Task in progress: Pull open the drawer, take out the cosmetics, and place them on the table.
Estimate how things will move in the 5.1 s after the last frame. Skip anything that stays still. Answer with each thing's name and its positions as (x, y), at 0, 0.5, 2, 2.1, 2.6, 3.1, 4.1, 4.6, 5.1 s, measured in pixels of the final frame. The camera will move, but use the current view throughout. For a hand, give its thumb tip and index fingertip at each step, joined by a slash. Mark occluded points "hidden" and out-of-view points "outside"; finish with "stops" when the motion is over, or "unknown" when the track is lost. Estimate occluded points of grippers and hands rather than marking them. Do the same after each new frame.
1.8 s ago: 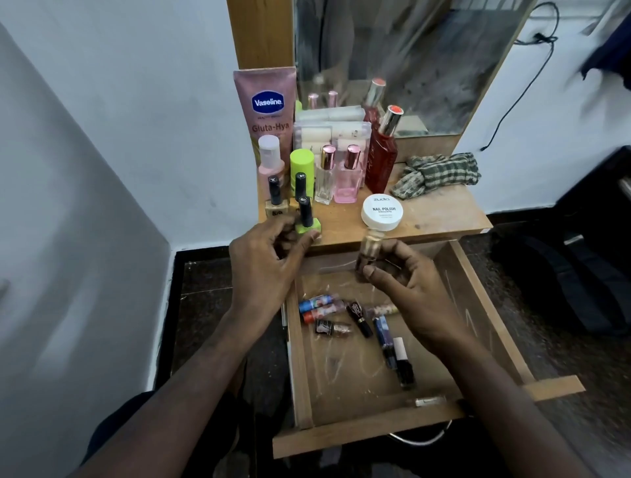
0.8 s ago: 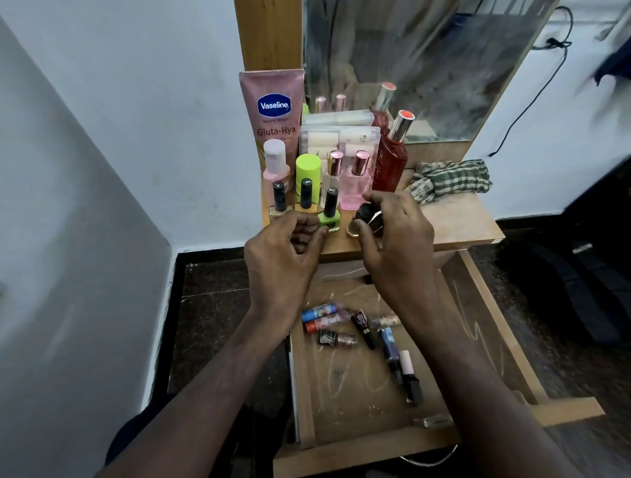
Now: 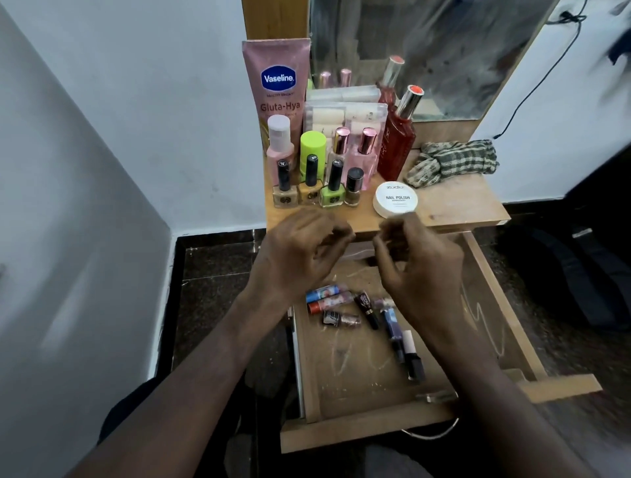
glitter nail polish bottle: (341, 319) (341, 319) (351, 321) (349, 322) (356, 292) (371, 211) (373, 194) stops
blue lip balm tube: (324, 293) (324, 293) (324, 293) (324, 293) (324, 293) (324, 293) (351, 358) (376, 302) (372, 265)
yellow lip balm tube: (385, 303) (385, 303) (385, 303) (385, 303) (385, 303) (385, 303) (385, 303) (401, 303) (402, 295)
left hand: (345, 235)/(341, 227) (351, 292)/(338, 281) (355, 330)/(345, 299) (352, 332)/(346, 302) (365, 294)/(355, 283) (355, 231)/(352, 248) (373, 349)/(346, 311) (378, 309)/(374, 301) (375, 256)/(369, 252)
right hand: (379, 241)/(385, 232) (380, 297)/(381, 284) (418, 226)/(425, 219) (405, 243)/(409, 237) (373, 301)/(367, 282) (363, 224)/(379, 214) (418, 289)/(429, 291) (414, 298)/(417, 292) (402, 297)/(403, 288)

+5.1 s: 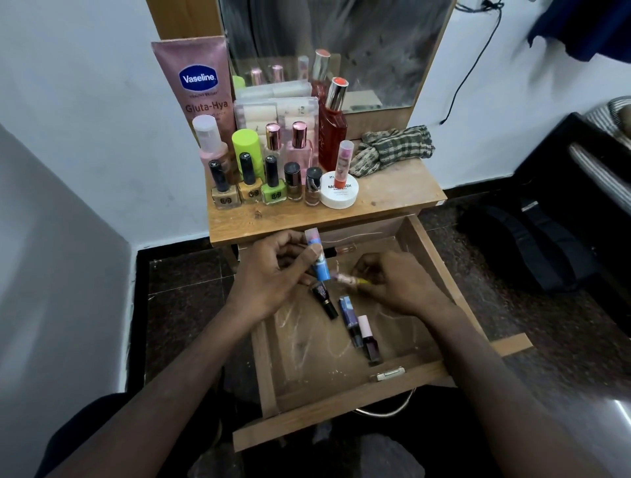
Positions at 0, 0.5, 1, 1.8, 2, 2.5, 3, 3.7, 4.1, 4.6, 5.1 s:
blue lip balm tube: (317, 255) (341, 227) (340, 228) (331, 223) (330, 217) (346, 167) (342, 170) stops
yellow lip balm tube: (352, 281) (377, 166) (357, 159) (351, 150) stops
dark maroon nail polish with black cap: (324, 301) (324, 301) (324, 301) (324, 301) (324, 301) (324, 301) (324, 301) (317, 263) (292, 228) (226, 205) (224, 203)
black nail polish with white cap: (369, 338) (369, 338) (369, 338) (369, 338) (369, 338) (369, 338) (369, 338) (356, 280) (324, 235) (246, 199) (241, 195)
blue nail polish bottle: (351, 319) (351, 319) (351, 319) (351, 319) (351, 319) (351, 319) (351, 319) (351, 319) (351, 319) (351, 319) (346, 296)
left hand: (317, 246)/(314, 243) (342, 222)/(332, 213) (340, 225)/(330, 213) (332, 219)/(321, 209) (333, 218)/(320, 206) (303, 216)/(310, 225) (327, 294)/(341, 278) (322, 271)/(314, 259) (297, 235)/(283, 223) (232, 212)/(215, 204) (230, 209)/(195, 198)
right hand: (355, 283)/(356, 274) (371, 178)/(377, 171) (355, 174)/(367, 162) (365, 205)/(364, 187) (334, 234)/(336, 213) (339, 173)/(360, 167) (342, 271)/(358, 260) (350, 290)/(356, 269) (318, 243)/(326, 226) (247, 207)/(253, 192) (263, 232)/(267, 226)

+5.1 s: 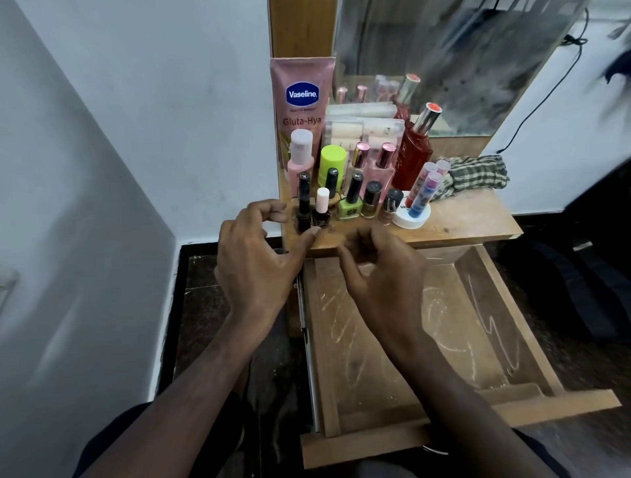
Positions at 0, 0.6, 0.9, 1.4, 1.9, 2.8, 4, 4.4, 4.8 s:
blue nail polish bottle: (408, 319) (402, 292) (407, 295) (433, 289) (407, 280) (358, 213) (350, 210) stops
small nude nail polish with square black cap: (399, 272) (399, 272) (409, 270) (398, 271) (384, 273) (342, 223) (337, 216) stops
left hand: (315, 222)/(280, 207) (384, 277)/(396, 252) (392, 271)/(403, 262) (398, 283)/(392, 278) (386, 282)/(383, 263) (337, 237)/(325, 227) (336, 232)/(323, 231) (335, 232)/(321, 231) (343, 244)/(327, 248)
right hand: (342, 248)/(349, 243) (387, 309)/(410, 294) (409, 309)/(422, 308) (431, 284)/(438, 280) (402, 271)/(409, 266) (358, 229)/(365, 220) (353, 231)/(356, 228) (352, 231)/(355, 227) (367, 250)/(369, 242)

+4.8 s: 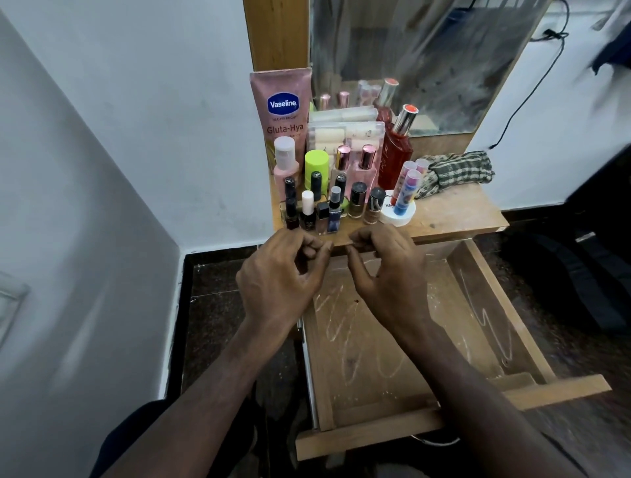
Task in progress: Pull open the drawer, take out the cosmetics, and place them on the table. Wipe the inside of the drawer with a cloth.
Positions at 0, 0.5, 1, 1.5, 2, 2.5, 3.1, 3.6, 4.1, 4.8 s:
green checkered cloth: (456, 171) (456, 171) (456, 171) (456, 171) (456, 171) (440, 171) (482, 200) (409, 300) (387, 313) (385, 291)
left hand: (328, 243)/(314, 248) (346, 286)/(342, 288) (365, 296)/(343, 296) (357, 290)/(352, 286) (359, 271)/(359, 280) (357, 265)/(364, 265) (365, 278)/(366, 273) (396, 283)/(384, 277) (393, 256)/(401, 264) (327, 230)/(330, 234)
right hand: (353, 248)/(355, 240) (389, 316)/(391, 293) (392, 313)/(396, 304) (388, 315)/(394, 309) (394, 300)/(396, 290) (452, 185)/(444, 163) (484, 210)/(493, 217) (424, 271)/(401, 273) (404, 280)/(383, 283) (464, 285)/(456, 289)

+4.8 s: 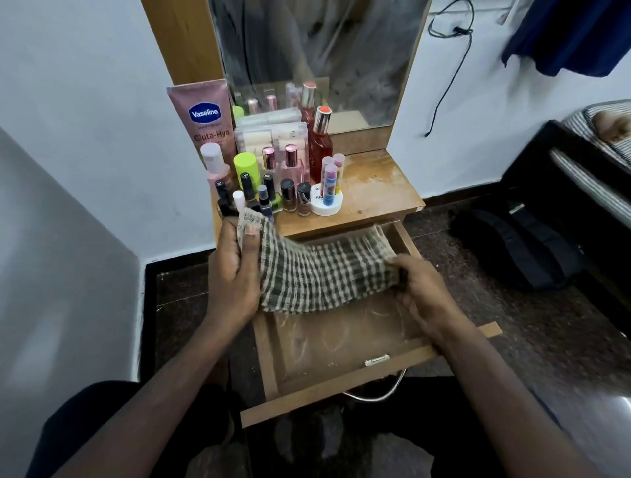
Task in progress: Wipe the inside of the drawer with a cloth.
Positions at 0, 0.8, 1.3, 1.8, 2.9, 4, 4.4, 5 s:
green checkered cloth: (317, 273) (305, 275) (341, 276) (330, 300) (350, 291) (332, 306) (356, 286) (342, 286)
left hand: (252, 224)/(260, 228) (291, 252)/(317, 269) (368, 292)/(364, 293) (285, 244)/(295, 260) (283, 250)/(292, 269) (264, 263)/(257, 262) (310, 279)/(306, 269) (349, 277)/(321, 266)
right hand: (388, 260)/(380, 265) (302, 290)/(305, 281) (351, 259)/(324, 276) (307, 336)/(319, 288) (330, 279)/(334, 271) (320, 300)/(328, 289) (360, 262)/(343, 268) (347, 259)/(330, 262)

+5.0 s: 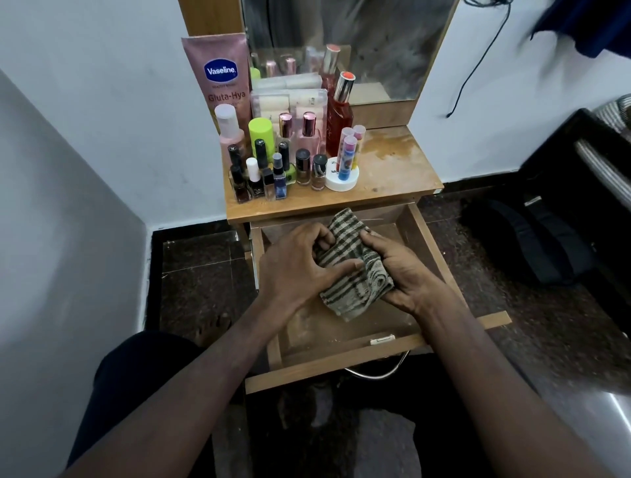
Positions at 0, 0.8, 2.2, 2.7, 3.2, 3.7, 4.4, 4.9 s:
green checkered cloth: (351, 264) (343, 281) (299, 263) (333, 262) (378, 257) (338, 266) (296, 281) (302, 313)
left hand: (360, 256)/(332, 242) (274, 231)/(285, 231) (264, 240)/(253, 236) (260, 238)/(254, 238) (259, 241)/(251, 235) stops
right hand: (359, 238)/(340, 240) (345, 268)/(340, 249) (285, 285)/(278, 247) (315, 281)/(305, 243) (363, 267)/(362, 234) (323, 275)/(320, 238) (289, 272)/(292, 251) (295, 336)/(295, 326)

